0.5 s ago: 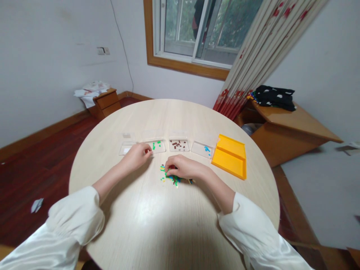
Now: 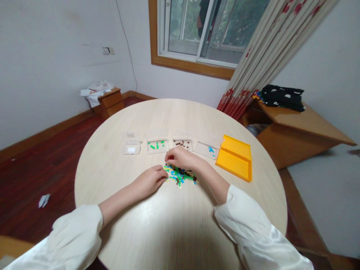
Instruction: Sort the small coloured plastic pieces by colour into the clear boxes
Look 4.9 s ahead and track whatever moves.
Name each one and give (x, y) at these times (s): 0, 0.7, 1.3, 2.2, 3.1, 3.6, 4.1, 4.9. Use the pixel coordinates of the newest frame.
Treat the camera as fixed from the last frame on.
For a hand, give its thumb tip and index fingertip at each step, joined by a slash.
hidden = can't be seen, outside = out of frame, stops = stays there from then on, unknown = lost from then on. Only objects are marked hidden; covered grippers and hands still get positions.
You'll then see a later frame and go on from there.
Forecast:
left hand: (165, 178)/(168, 180) (156, 146)/(158, 145) (157, 166)/(159, 167) (151, 157)/(149, 157) (163, 172)/(160, 179) (177, 183)/(173, 184) (155, 159)/(155, 164) (166, 165)/(168, 165)
right hand: (168, 162)/(165, 163) (167, 170)/(166, 174) (170, 155)/(167, 159) (166, 142)/(161, 143) (168, 165)/(163, 166) (168, 162)/(163, 165) (179, 144)/(172, 144) (193, 175)/(187, 172)

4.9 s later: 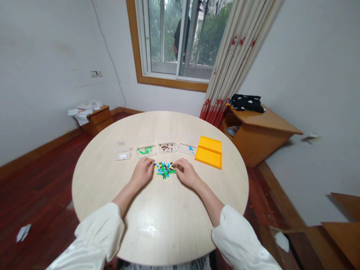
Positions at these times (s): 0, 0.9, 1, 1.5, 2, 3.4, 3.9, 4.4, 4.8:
left hand: (153, 163)/(155, 163) (163, 176)/(165, 177) (163, 175)/(164, 178) (156, 168)/(157, 170) (156, 173)/(157, 175) (145, 148)/(146, 150) (141, 148)/(142, 146) (144, 143)/(143, 145) (143, 144)/(141, 145)
right hand: (176, 168)/(171, 167) (182, 162)/(183, 164) (179, 165)/(178, 168) (173, 166)/(174, 169) (176, 164)/(174, 165) (154, 144)/(156, 146) (148, 140)/(147, 144) (143, 143)/(140, 143) (170, 143)/(170, 143)

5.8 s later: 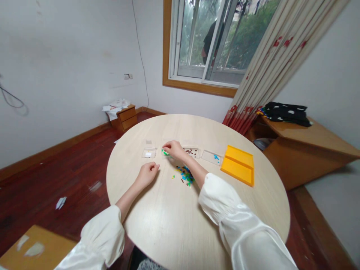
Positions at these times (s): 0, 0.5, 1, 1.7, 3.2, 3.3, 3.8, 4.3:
left hand: (159, 165)/(156, 173) (177, 168)/(179, 166) (176, 165)/(178, 167) (176, 165)/(177, 167) (177, 166)/(179, 166) (177, 168)/(179, 168) (173, 168)/(176, 168) (174, 163)/(174, 164)
right hand: (165, 149)/(161, 149) (189, 166)/(185, 166) (196, 159)/(193, 156) (188, 170)/(188, 170) (193, 163)/(189, 163) (187, 168)/(183, 167) (190, 160)/(188, 164) (194, 150)/(189, 149)

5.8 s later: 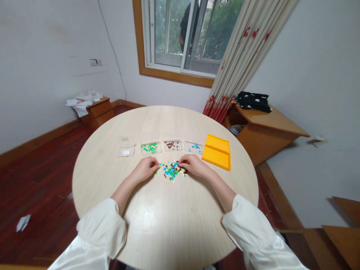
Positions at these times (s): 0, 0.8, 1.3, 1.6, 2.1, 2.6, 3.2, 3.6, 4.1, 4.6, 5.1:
left hand: (160, 166)/(158, 169) (165, 160)/(166, 162) (173, 162)/(176, 163) (172, 157)/(173, 159) (180, 170)/(183, 172) (179, 171)/(179, 173) (199, 155)/(200, 156) (206, 153)/(207, 154) (177, 171)/(178, 172) (176, 166)/(178, 167) (176, 166)/(176, 166)
right hand: (181, 165)/(178, 167) (186, 156)/(185, 155) (183, 162)/(181, 162) (185, 170)/(183, 171) (186, 169)/(183, 172) (188, 171)/(185, 175) (212, 154)/(208, 155) (221, 156)/(216, 154) (190, 175)/(185, 176) (192, 171)/(187, 171) (188, 171)/(184, 173)

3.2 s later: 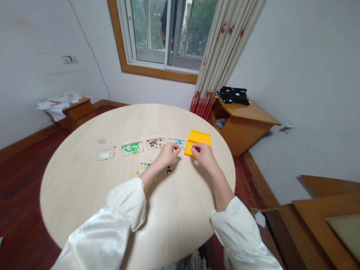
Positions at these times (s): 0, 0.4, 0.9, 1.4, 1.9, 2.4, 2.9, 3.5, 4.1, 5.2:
left hand: (179, 150)/(181, 151) (187, 148)/(188, 149) (158, 168)/(159, 170) (157, 164)/(160, 165) (157, 164)/(157, 164) (156, 160)/(156, 163) (152, 143)/(151, 144) (150, 154)/(146, 160) (146, 176)/(148, 178) (150, 143)/(153, 144)
right hand: (192, 149)/(189, 149) (201, 149)/(197, 148) (171, 171)/(167, 173) (173, 167)/(168, 168) (169, 168)/(166, 170) (165, 151)/(163, 155) (160, 138)/(156, 138) (157, 213)/(154, 211) (158, 206)/(159, 209) (164, 163)/(162, 164)

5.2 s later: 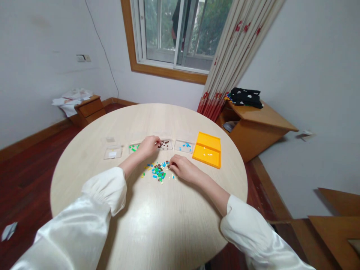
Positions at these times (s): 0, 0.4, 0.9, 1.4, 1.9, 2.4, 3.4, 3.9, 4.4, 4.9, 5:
left hand: (158, 144)/(160, 145) (154, 157)/(153, 160) (154, 167)/(158, 168) (150, 169)/(154, 171) (147, 169)/(149, 169) (148, 169)/(151, 170) (159, 162)/(158, 163) (153, 164)/(157, 159) (152, 160)/(154, 157) (151, 158)/(149, 160) (151, 157)/(148, 162)
right hand: (171, 166)/(169, 168) (166, 138)/(164, 138) (160, 166)/(157, 166) (165, 170)/(162, 172) (167, 160)/(165, 161) (168, 171)/(164, 174) (165, 160)/(166, 161) (156, 163)/(150, 163) (160, 159)/(152, 158) (165, 175)/(162, 173) (165, 175)/(161, 175)

